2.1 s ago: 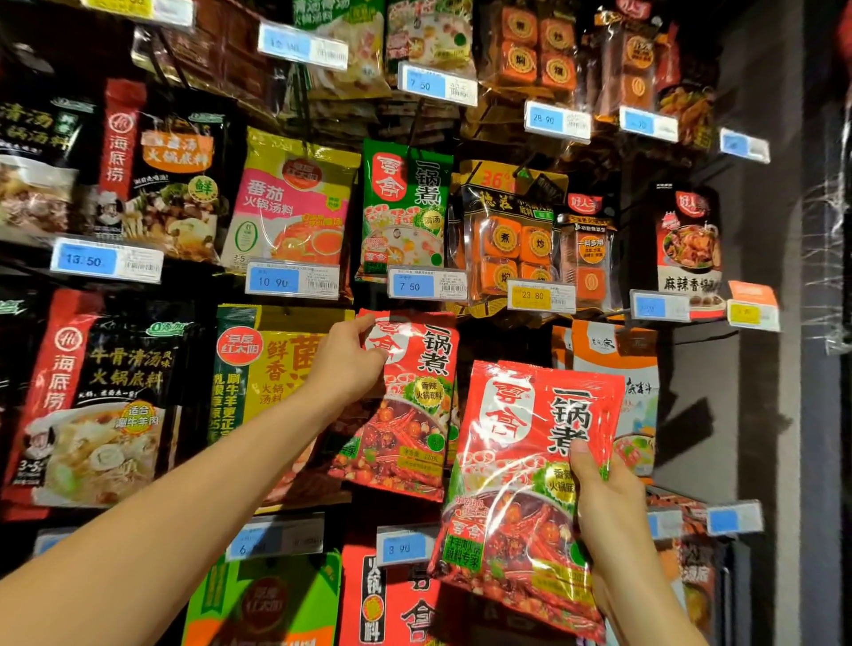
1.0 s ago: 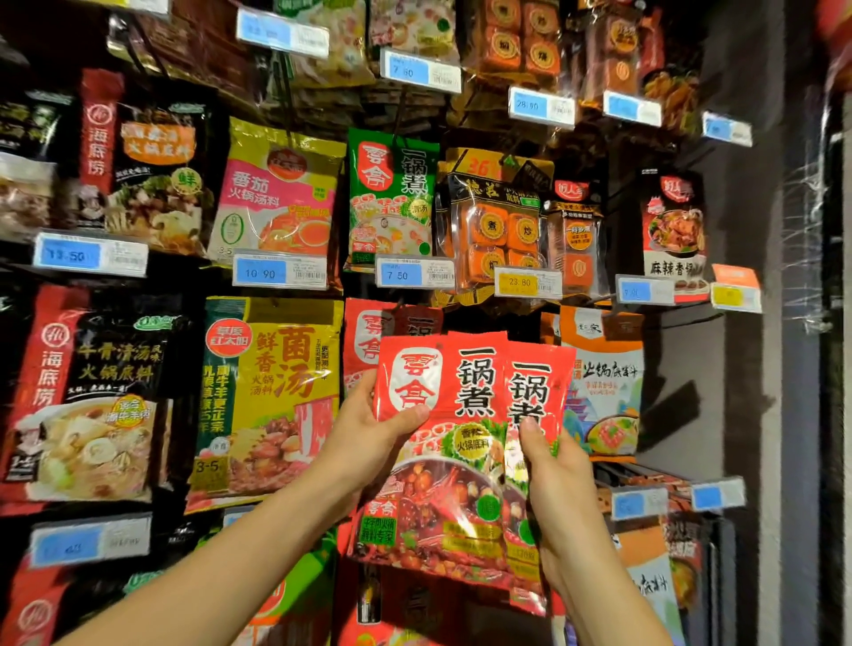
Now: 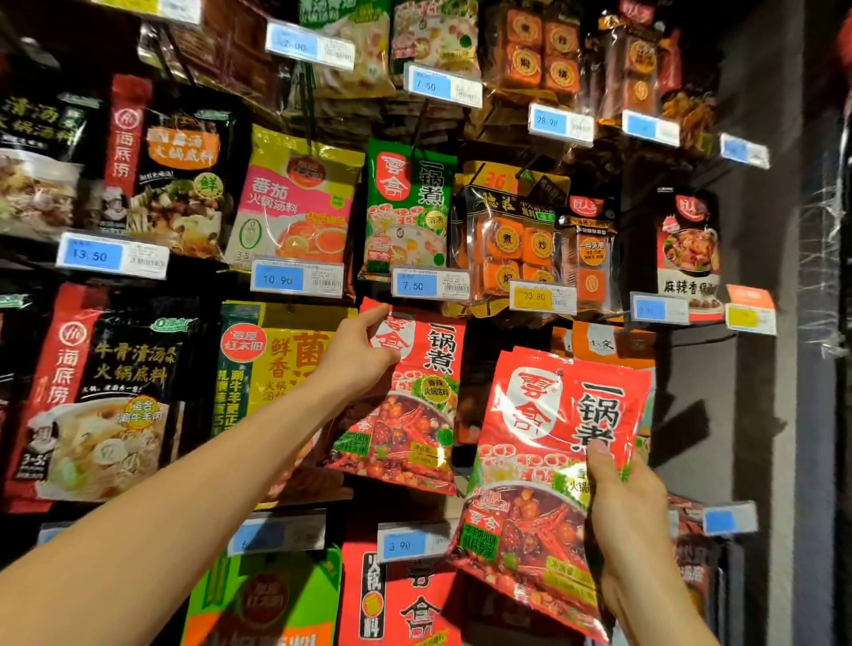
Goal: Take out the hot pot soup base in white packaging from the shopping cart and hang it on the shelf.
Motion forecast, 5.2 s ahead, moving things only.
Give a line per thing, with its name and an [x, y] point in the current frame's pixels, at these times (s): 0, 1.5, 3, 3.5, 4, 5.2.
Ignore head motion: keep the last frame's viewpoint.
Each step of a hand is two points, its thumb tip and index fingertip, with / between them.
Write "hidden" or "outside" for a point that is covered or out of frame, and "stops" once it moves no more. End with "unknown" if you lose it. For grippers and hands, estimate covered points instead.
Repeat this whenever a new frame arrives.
red hot pot soup base packet: [549, 486] [413, 396] hidden hidden hidden hidden
red hot pot soup base packet: [495, 413] [556, 468] [416, 401] [415, 402] [412, 396] hidden
left hand: [394, 354]/[383, 305] [408, 345]/[390, 299] [400, 299]/[412, 258] [399, 300]/[411, 259] [398, 365]/[407, 318] unknown
right hand: [592, 438]/[582, 437] [604, 433]/[581, 432] [449, 363]/[438, 359] [454, 385]/[445, 330] [438, 431]/[456, 384] unknown

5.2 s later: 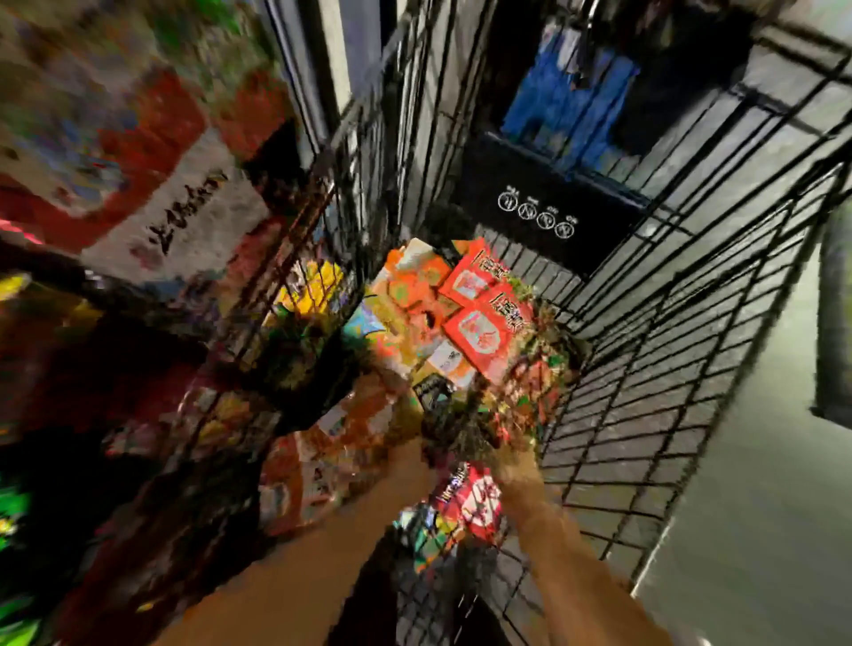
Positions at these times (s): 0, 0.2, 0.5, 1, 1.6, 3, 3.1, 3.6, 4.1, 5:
red hot pot soup base packet: [482, 280] [482, 280] [482, 280] [482, 280] [482, 280] [449, 391] [455, 400] [497, 401] [501, 408] [444, 297]
red hot pot soup base packet: [473, 495] [473, 495] [492, 462] [526, 404] [495, 361] [512, 393] [524, 380] hidden hidden hidden
red hot pot soup base packet: [503, 340] [503, 340] [503, 340] [494, 329] [423, 328] hidden hidden hidden hidden hidden
orange four-cube soup base pack: [413, 293] [413, 293] [413, 293] [413, 293] [413, 293] [413, 293] [413, 293] [450, 285] [443, 313] [107, 613]

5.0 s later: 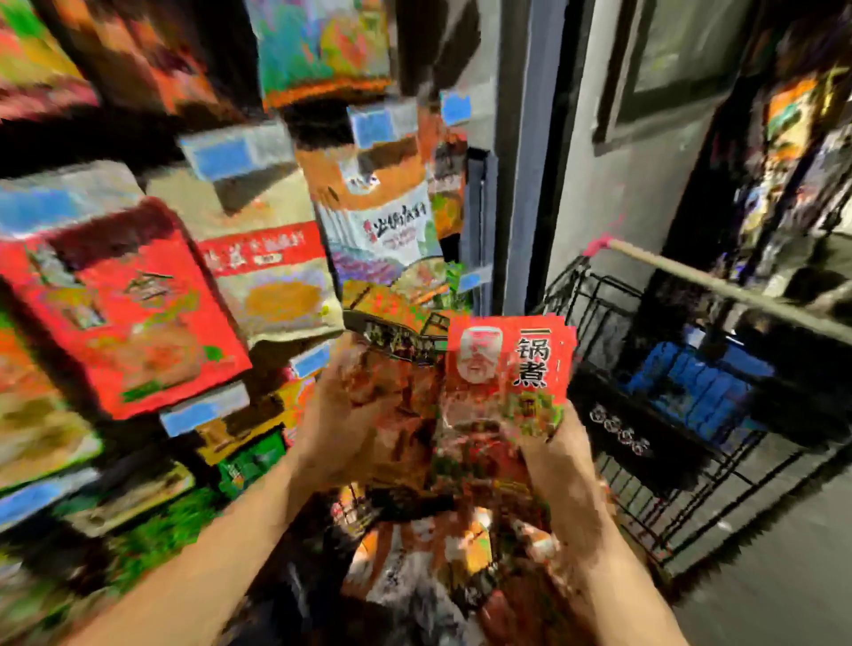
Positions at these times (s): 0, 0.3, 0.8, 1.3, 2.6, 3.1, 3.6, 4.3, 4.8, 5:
red hot pot soup base packet: [499, 413] [405, 304] [284, 3] outside outside outside outside outside outside outside
red hot pot soup base packet: hidden hidden hidden hidden hidden hidden hidden [136, 84] [156, 59] [157, 57]
orange four-cube soup base pack: [393, 393] [230, 317] [84, 44] outside outside outside outside stops
left hand: [404, 399]/[376, 331] [250, 335]/[143, 241] [40, 11]/outside outside outside outside outside outside outside outside
right hand: [503, 421]/[522, 400] [413, 321]/[434, 282] [308, 44]/outside outside outside outside [212, 14]/outside outside outside outside

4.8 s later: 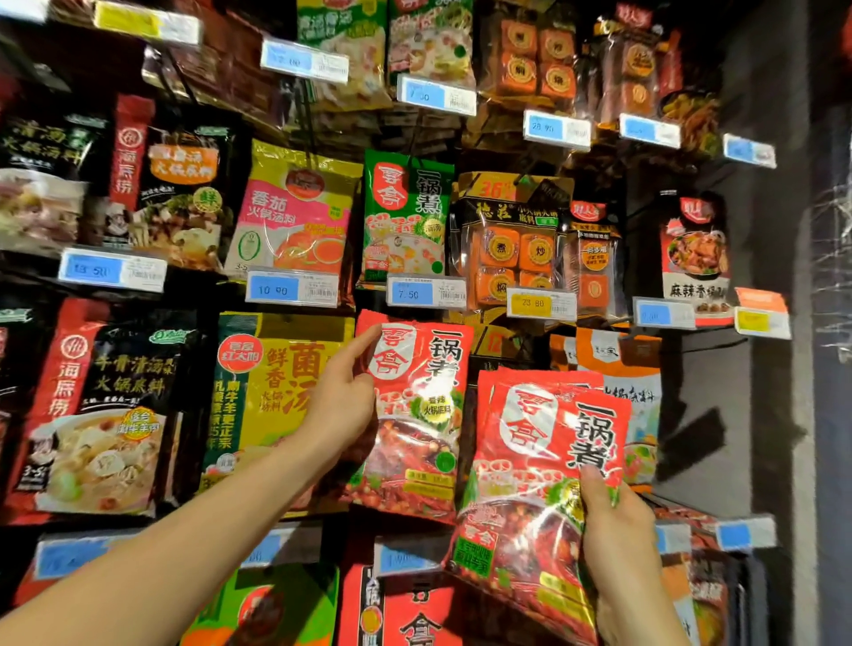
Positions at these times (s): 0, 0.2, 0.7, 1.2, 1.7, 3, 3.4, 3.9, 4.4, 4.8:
red hot pot soup base packet: [410, 416] [410, 415] [411, 409] [405, 414] [412, 399] [388, 375] [388, 375] hidden hidden hidden
red hot pot soup base packet: [535, 503] [536, 503] [549, 492] [534, 497] [531, 496] [497, 487] [465, 477] [408, 417] [409, 411] [407, 408]
red hot pot soup base packet: [490, 413] [488, 412] [495, 401] [483, 405] [477, 403] hidden [549, 410] [533, 455] [527, 447] [520, 440]
left hand: [367, 372]/[379, 326] [369, 369]/[378, 325] [373, 359]/[366, 321] [370, 374]/[381, 319] [371, 360]/[392, 310] [485, 425]/[468, 402] [434, 438]/[413, 427] [374, 368]/[403, 324] [385, 341]/[382, 312] [378, 364]/[383, 330]
right hand: [587, 455]/[573, 457] [589, 452]/[576, 454] [597, 452]/[581, 459] [583, 449]/[568, 452] [576, 451]/[562, 453] [542, 428]/[542, 437] [535, 433]/[519, 435] [578, 452]/[570, 451] [575, 445]/[556, 449] [561, 431]/[550, 432]

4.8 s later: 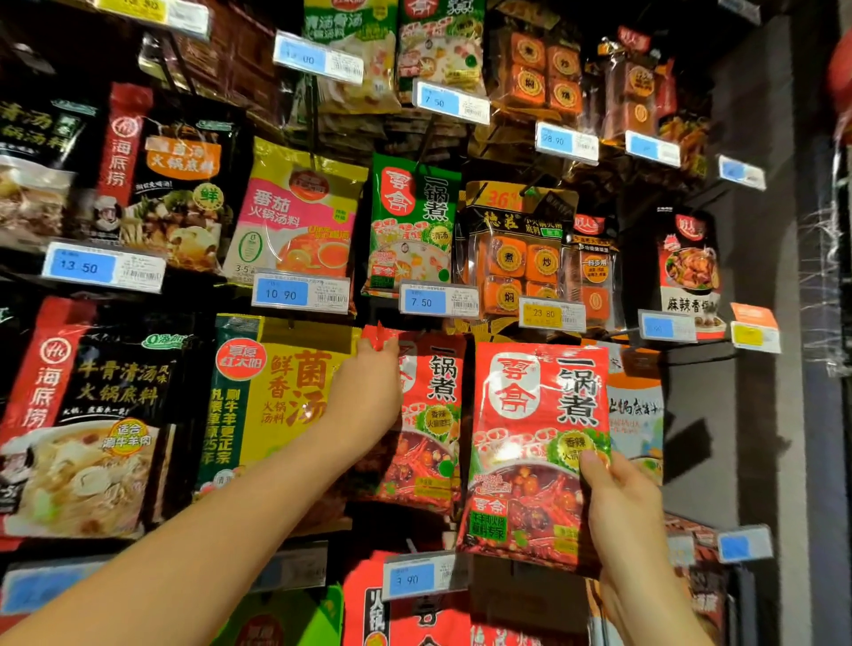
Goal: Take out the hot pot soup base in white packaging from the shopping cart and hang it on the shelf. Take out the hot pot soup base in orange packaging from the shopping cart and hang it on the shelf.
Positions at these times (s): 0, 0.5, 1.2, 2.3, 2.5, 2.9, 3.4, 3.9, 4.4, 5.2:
red hot pot soup base packet: [535, 453] [423, 416] [418, 424] hidden hidden hidden hidden hidden hidden hidden
left hand: [385, 374]/[391, 338] [407, 316]/[412, 254] [414, 369]/[419, 344] outside outside unknown
right hand: [579, 444]/[566, 445] [467, 407]/[451, 405] [460, 410]/[441, 416] outside outside unknown

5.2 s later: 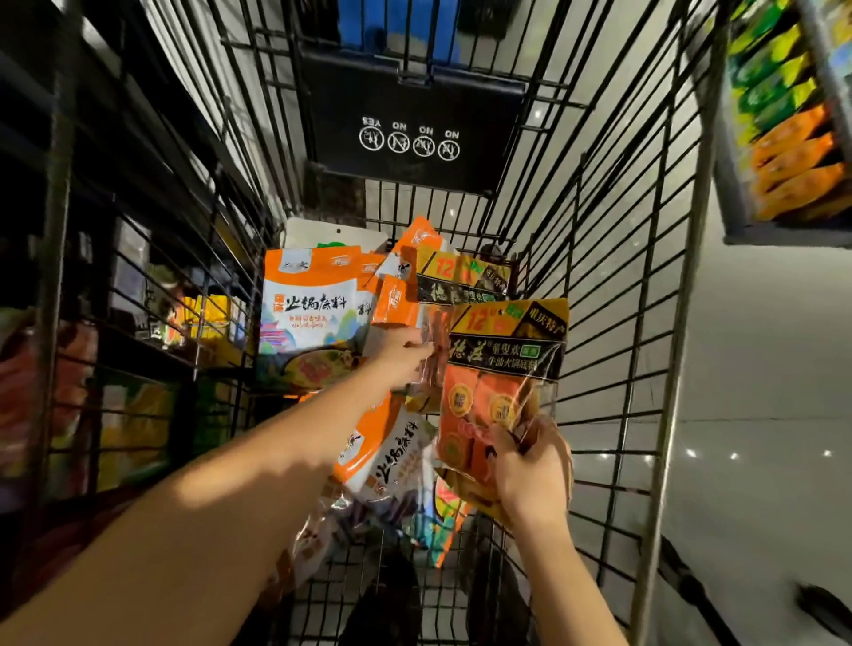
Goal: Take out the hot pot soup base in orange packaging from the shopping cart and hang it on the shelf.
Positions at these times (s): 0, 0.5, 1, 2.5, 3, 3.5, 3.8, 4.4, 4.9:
orange four-cube soup base pack: [499, 406] [470, 410] [473, 399] hidden hidden hidden hidden hidden hidden
orange four-cube soup base pack: [446, 320] [382, 378] [307, 381] [477, 404] [480, 363] [496, 356] hidden hidden hidden
white soup base packet with orange top: [406, 473] [406, 473] [406, 473] [407, 468] [431, 450] [268, 613] hidden hidden hidden
left hand: [430, 346]/[426, 350] [399, 401]/[389, 384] [287, 405]/[285, 408] [433, 494]/[420, 523] [446, 465]/[442, 480] [272, 623]/[290, 634] unknown
right hand: [491, 419]/[503, 408] [473, 430]/[484, 413] [473, 417]/[475, 410] [465, 415]/[490, 384] [453, 385]/[493, 329] [479, 382]/[483, 309] unknown

